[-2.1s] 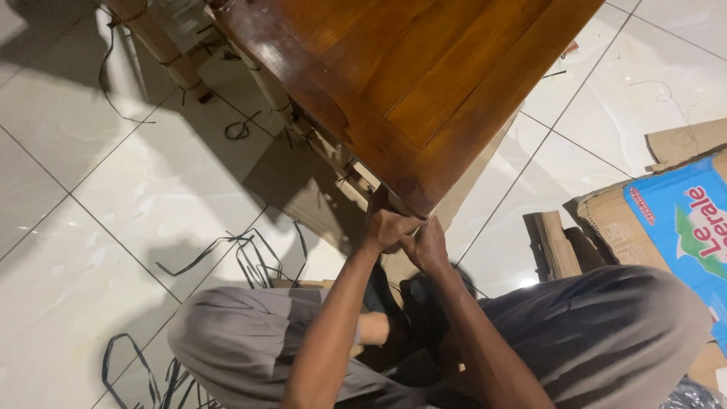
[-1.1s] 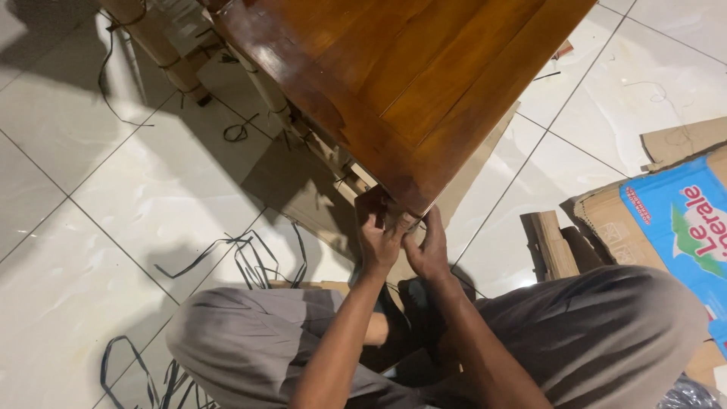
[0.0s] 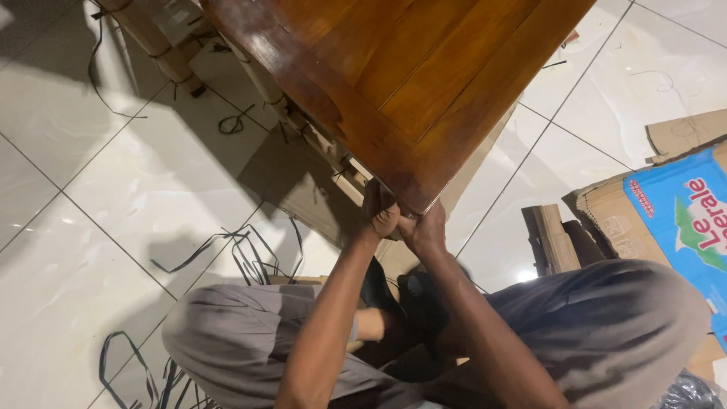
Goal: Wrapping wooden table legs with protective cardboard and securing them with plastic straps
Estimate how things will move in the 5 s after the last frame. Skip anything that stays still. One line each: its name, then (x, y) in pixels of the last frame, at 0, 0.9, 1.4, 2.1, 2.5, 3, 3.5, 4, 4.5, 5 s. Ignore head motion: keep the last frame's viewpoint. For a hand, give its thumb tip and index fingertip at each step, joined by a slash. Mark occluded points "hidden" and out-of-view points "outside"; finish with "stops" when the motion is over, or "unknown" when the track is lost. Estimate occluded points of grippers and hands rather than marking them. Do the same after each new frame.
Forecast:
left hand: (396, 190)/(392, 174) (378, 181)/(385, 172) (399, 181)/(378, 168) (441, 200)/(405, 178) (437, 210)/(416, 189) (436, 215)/(429, 201) (423, 217)/(419, 196) (438, 226)/(425, 188) (433, 224)/(416, 189) (438, 208)/(401, 184)
right hand: (388, 211)/(409, 195) (387, 219)/(407, 195) (386, 218)/(414, 196) (386, 221)/(407, 204) (416, 234)/(434, 220) (395, 233)/(411, 221) (394, 230)/(407, 222) (405, 222)/(412, 207) (398, 227)/(400, 217) (406, 217)/(407, 210)

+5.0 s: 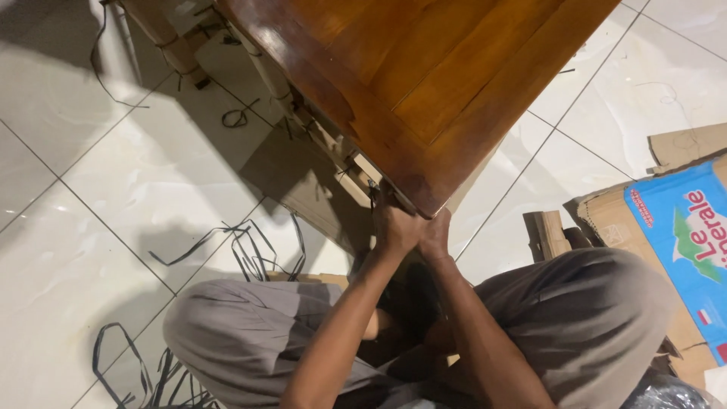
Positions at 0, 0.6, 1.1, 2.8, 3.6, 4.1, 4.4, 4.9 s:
folded brown cardboard strip: (403, 206) (402, 212) (404, 217) (433, 232) (433, 232) (433, 232) (433, 232) hidden
bunch of black plastic straps: (251, 249) (251, 249) (251, 249) (251, 249) (251, 249) (251, 249) (251, 249) (298, 344)
left hand: (442, 206)/(406, 180) (419, 209)/(416, 219) (436, 210)/(424, 211) (374, 216)/(360, 209) (361, 280)/(354, 275) (352, 292)/(347, 289) (344, 287)/(338, 285) (297, 324)/(292, 322)
right hand: (410, 214)/(410, 206) (400, 247)/(405, 226) (412, 243)/(422, 246) (414, 245)/(410, 247) (384, 264)/(392, 265) (382, 272)/(389, 273) (361, 296)/(364, 294) (332, 344)/(331, 337)

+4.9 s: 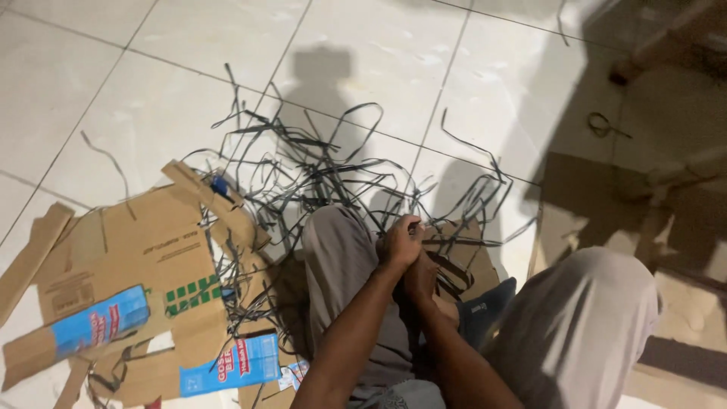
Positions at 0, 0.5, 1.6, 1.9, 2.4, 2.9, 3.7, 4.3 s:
bunch of black plastic straps: (449, 233) (416, 244) (410, 245) (411, 243) (412, 240) (414, 249) (431, 251) (424, 248)
left hand: (421, 226)/(420, 221) (373, 231)/(372, 225) (325, 216)/(312, 206) (337, 230)/(340, 205) (341, 204)/(340, 208) (347, 163)/(346, 169) (402, 276)/(403, 264) (398, 283)/(388, 281)
right hand: (405, 264)/(407, 260) (384, 272)/(392, 263) (404, 299)/(405, 282) (403, 300)/(403, 270) (403, 283)/(406, 269) (399, 279)/(402, 275) (428, 262)/(437, 257) (423, 261)/(424, 238)

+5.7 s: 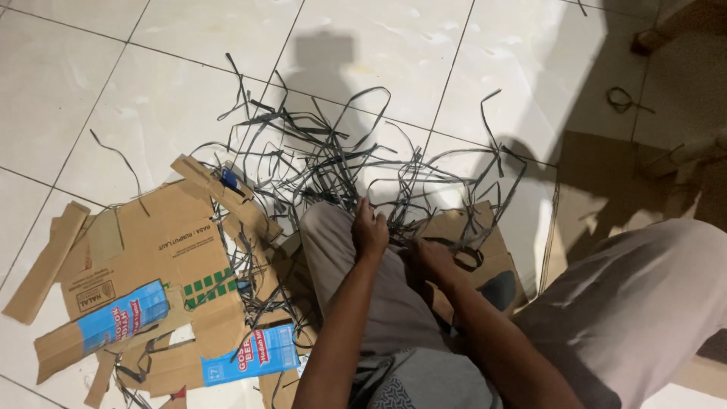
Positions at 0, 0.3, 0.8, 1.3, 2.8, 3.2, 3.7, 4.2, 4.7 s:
bunch of black plastic straps: (420, 225) (418, 225) (418, 223) (413, 219) (410, 219) (412, 221) (444, 227) (554, 207) (500, 245)
left hand: (380, 214)/(366, 197) (399, 229)/(397, 218) (398, 240)/(395, 245) (402, 241)/(400, 249) (399, 230)/(395, 216) (406, 241)/(396, 200) (409, 230)/(410, 217) (462, 267)/(465, 252) (448, 273)/(448, 261)
right hand: (418, 244)/(413, 239) (415, 243)/(414, 237) (420, 253)/(416, 240) (423, 241)/(408, 222) (411, 213)/(416, 222) (410, 223)/(412, 235) (475, 197)/(472, 202) (638, 164)/(633, 179) (521, 253)/(517, 257)

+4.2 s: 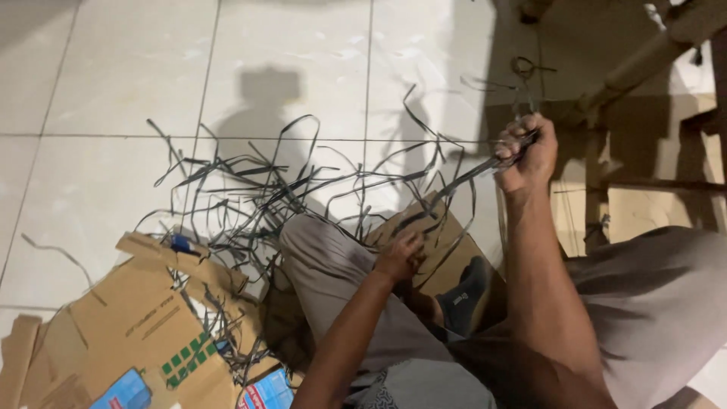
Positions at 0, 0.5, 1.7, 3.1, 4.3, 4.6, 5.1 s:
bunch of black plastic straps: (471, 176) (451, 222) (442, 193) (444, 141) stops
single black plastic strap: hidden hidden hidden (471, 225) (485, 198) (520, 248) (562, 280)
left hand: (424, 255)/(423, 241) (417, 265)/(415, 254) (403, 239)/(401, 231) (473, 228)/(470, 222) (446, 197)/(440, 194) (463, 209)/(451, 187) (573, 240)/(565, 184)
right hand: (533, 119)/(533, 133) (476, 225)/(474, 230) (470, 243)/(466, 231) (478, 212)/(479, 212) (514, 235)/(511, 237) (534, 239)/(534, 244) (566, 230)/(589, 240)

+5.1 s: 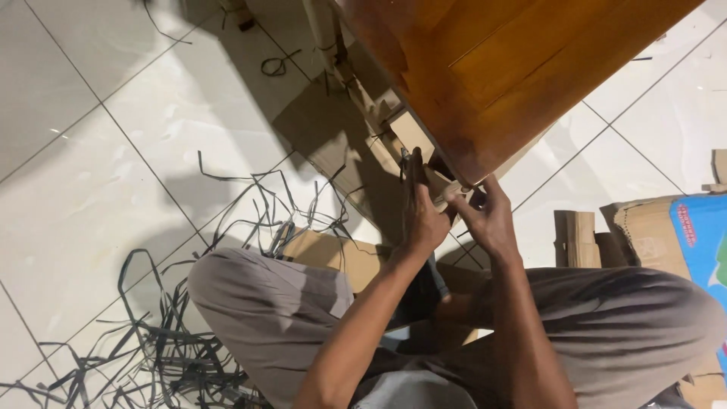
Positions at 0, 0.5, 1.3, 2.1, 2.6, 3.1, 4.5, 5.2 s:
folded brown cardboard strip: (446, 193) (445, 173) (438, 170) stops
left hand: (447, 191)/(410, 156) (459, 174)/(431, 132) (452, 179)/(432, 128) (446, 175)/(419, 148) (440, 164)/(445, 141) (437, 164)/(444, 149) (462, 182)/(440, 137) (417, 135)/(419, 131)
right hand: (435, 194)/(456, 187) (429, 182)/(453, 174) (426, 182)/(447, 162) (408, 178)/(450, 152) (423, 180)/(444, 156) (422, 175)/(453, 152) (428, 181)/(449, 157) (434, 175)/(450, 161)

